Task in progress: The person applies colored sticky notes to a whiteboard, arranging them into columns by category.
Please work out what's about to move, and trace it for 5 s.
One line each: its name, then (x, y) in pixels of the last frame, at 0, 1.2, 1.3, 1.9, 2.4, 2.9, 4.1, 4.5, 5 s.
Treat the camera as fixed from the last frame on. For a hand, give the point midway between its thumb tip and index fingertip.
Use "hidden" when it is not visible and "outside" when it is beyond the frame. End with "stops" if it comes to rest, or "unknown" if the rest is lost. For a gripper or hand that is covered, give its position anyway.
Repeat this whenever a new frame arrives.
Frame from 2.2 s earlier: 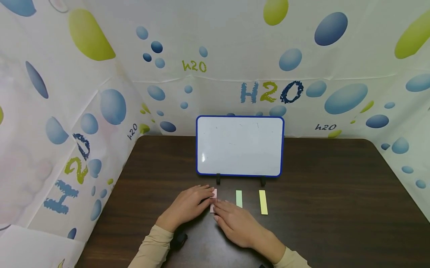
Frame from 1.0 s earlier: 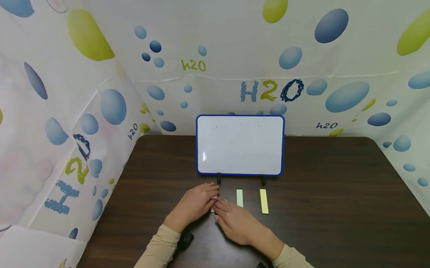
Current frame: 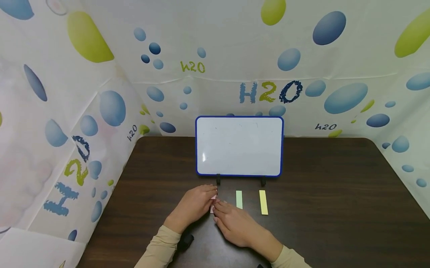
pink sticky note: (214, 197) (211, 191) (212, 191) (211, 189) (211, 188) (211, 184) (211, 167) (211, 159) (209, 150)
left hand: (211, 195) (209, 188) (209, 188) (208, 186) (208, 186) (206, 181) (206, 162) (207, 154) (205, 146)

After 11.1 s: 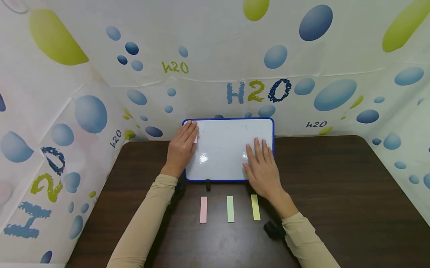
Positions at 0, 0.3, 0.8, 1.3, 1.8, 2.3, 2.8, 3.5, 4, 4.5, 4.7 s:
left hand: (191, 132) (192, 132) (192, 132) (194, 134) (197, 139) (198, 141) (198, 141) (198, 140) (199, 145) (201, 157) (201, 164)

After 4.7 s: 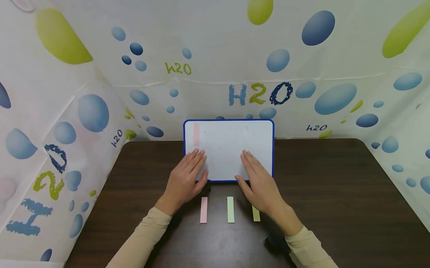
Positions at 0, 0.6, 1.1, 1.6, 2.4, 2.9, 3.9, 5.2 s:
left hand: (202, 165) (202, 185) (203, 202) (201, 212) (201, 210) (200, 207) (199, 207) (200, 199)
right hand: (234, 167) (222, 182) (209, 200) (202, 218) (200, 221) (203, 221) (200, 229) (200, 230)

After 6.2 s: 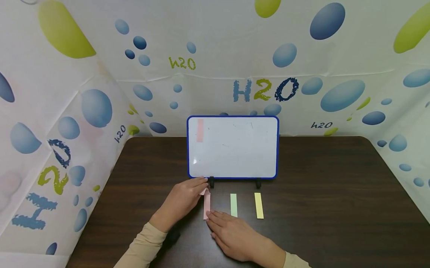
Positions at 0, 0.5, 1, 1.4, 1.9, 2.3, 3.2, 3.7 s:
pink sticky note: (204, 191) (203, 188) (204, 184) (203, 181) (200, 176) (200, 169) (198, 159) (198, 158)
left hand: (200, 188) (199, 185) (199, 183) (199, 179) (195, 172) (195, 166) (194, 158) (194, 154)

